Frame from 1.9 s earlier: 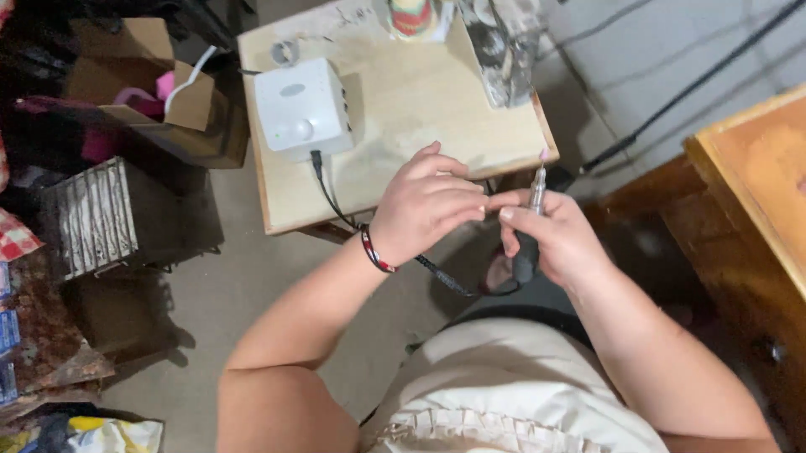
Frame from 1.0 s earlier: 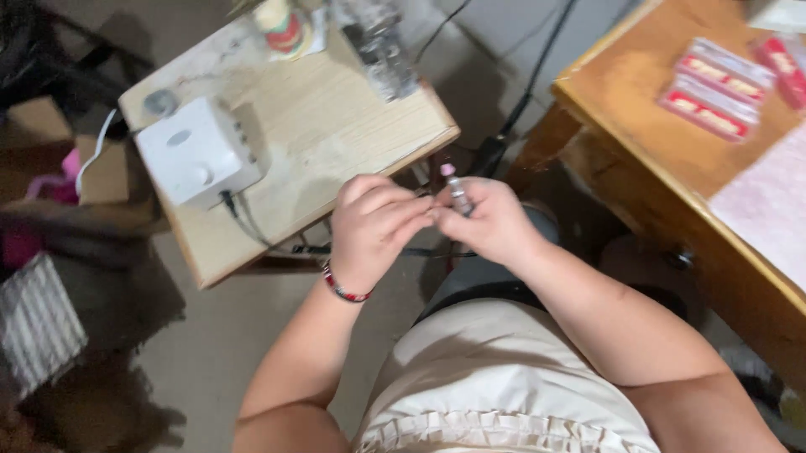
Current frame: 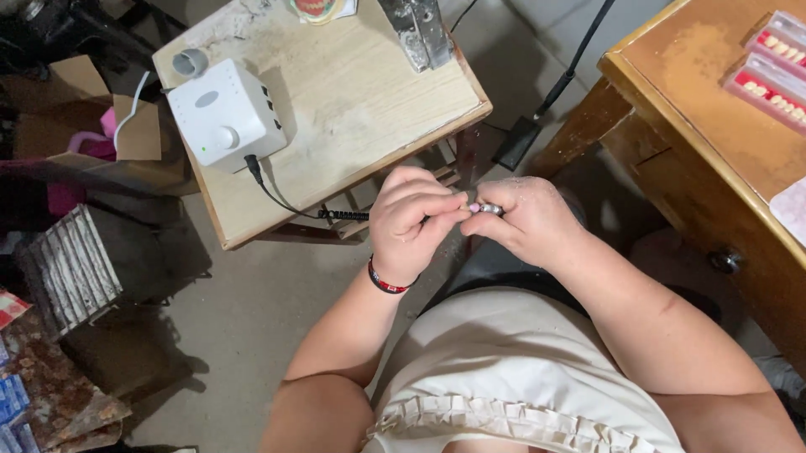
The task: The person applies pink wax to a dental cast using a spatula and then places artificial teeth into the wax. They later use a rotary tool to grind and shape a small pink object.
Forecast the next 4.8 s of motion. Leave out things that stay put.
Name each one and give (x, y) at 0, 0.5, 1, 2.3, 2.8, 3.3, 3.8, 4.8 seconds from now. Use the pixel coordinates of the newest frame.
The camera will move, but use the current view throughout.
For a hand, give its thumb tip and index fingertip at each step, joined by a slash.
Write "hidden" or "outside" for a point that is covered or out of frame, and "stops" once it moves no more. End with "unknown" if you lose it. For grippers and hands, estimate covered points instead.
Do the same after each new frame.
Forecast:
rotary handpiece with pink grinding bit: (496, 210) (493, 207) (496, 206) (587, 172) (801, 226) outside (802, 209) outside
small ivory artificial tooth: (465, 205) (465, 204) (470, 203) (502, 148) hidden hidden hidden hidden
left hand: (469, 209)/(464, 204) (472, 207)/(465, 201) (475, 207)/(469, 201) (506, 145)/(507, 142) (778, 87)/(787, 87) (778, 89)/(779, 100) (780, 93)/(781, 91) (762, 113)/(770, 97)
right hand: (456, 222)/(495, 221) (459, 222)/(486, 219) (465, 220)/(492, 214) (569, 160)/(561, 208) (746, 197)/(792, 217) outside (785, 177)/outside (799, 175)/outside

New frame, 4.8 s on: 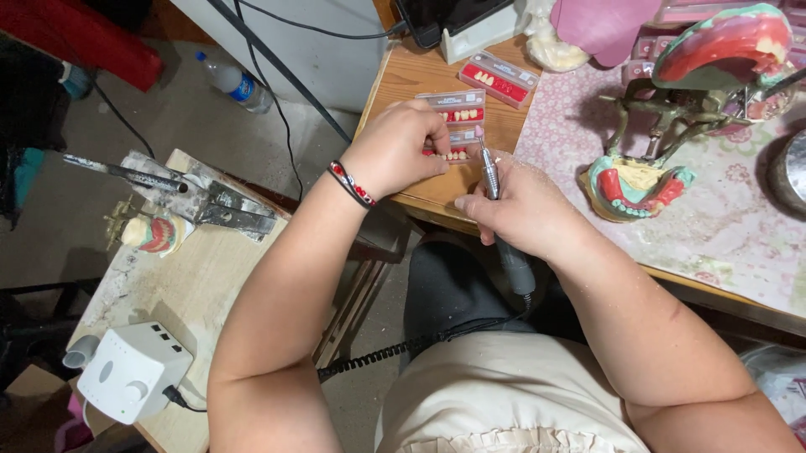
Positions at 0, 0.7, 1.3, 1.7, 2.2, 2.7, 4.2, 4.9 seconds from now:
rotary handpiece with pink grinding bit: (501, 214) (497, 219) (340, 336) (284, 346) (278, 343) (290, 356) (321, 334) (327, 330)
small ivory artificial tooth: hidden (438, 195) (299, 351) (257, 379) (236, 378) (253, 383) (285, 358) (292, 353)
left hand: (445, 164)/(439, 154) (440, 200)/(433, 190) (299, 356)/(287, 352) (258, 381)/(243, 380) (242, 377)/(228, 377) (256, 383)/(247, 380) (290, 358)/(282, 356) (295, 353)/(291, 350)
right hand: (468, 206)/(470, 156) (455, 201)/(443, 176) (307, 347)/(314, 352) (270, 372)/(273, 375) (264, 361)/(267, 361) (267, 386)/(301, 364) (301, 360)/(335, 335) (307, 351)/(340, 328)

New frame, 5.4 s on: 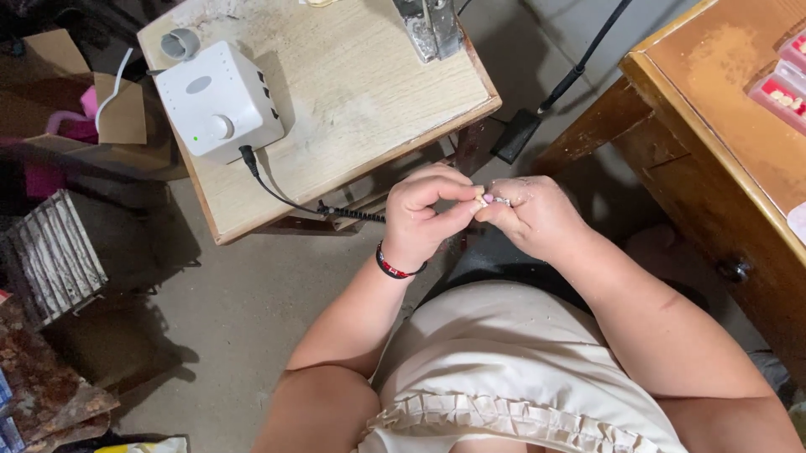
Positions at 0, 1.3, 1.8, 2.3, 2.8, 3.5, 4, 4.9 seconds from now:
rotary handpiece with pink grinding bit: (504, 200) (506, 197) (506, 200) (474, 212) (428, 216) (419, 218) (438, 224) (450, 226)
small ivory artificial tooth: (481, 200) (481, 194) (482, 200) (447, 217) (395, 224) (384, 226) (399, 227) (414, 228)
left hand: (484, 202)/(480, 193) (485, 197)/(482, 190) (485, 199)/(483, 195) (448, 221)/(447, 216) (392, 229)/(394, 232) (382, 230)/(381, 230) (399, 230)/(397, 227) (418, 227)/(414, 224)
right hand: (472, 208)/(498, 216) (480, 202)/(506, 205) (480, 207)/(505, 201) (442, 222)/(478, 235) (397, 227)/(430, 236) (390, 229)/(408, 236) (409, 234)/(436, 231) (423, 230)/(450, 235)

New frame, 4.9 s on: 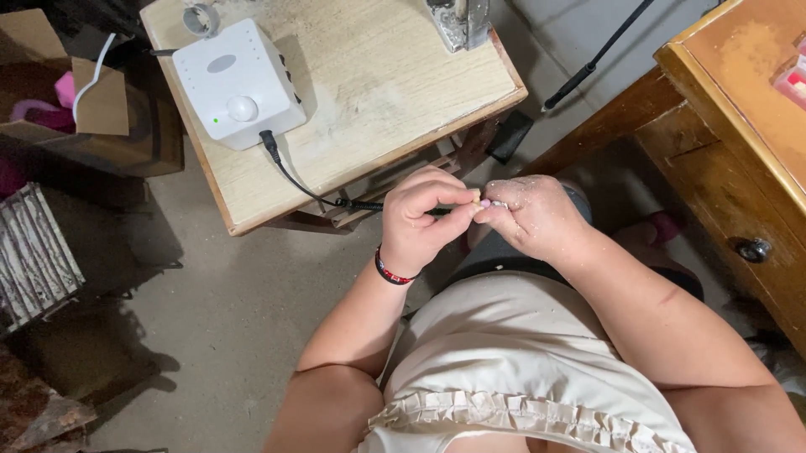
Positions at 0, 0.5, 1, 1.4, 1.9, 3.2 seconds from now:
rotary handpiece with pink grinding bit: (500, 204) (501, 200) (503, 196) (502, 196) (505, 197) (522, 183)
right hand: (475, 207)/(496, 214) (477, 204)/(498, 205) (474, 205)/(500, 203) (477, 203)/(500, 202) (480, 204)/(504, 203) (495, 193)/(492, 193)

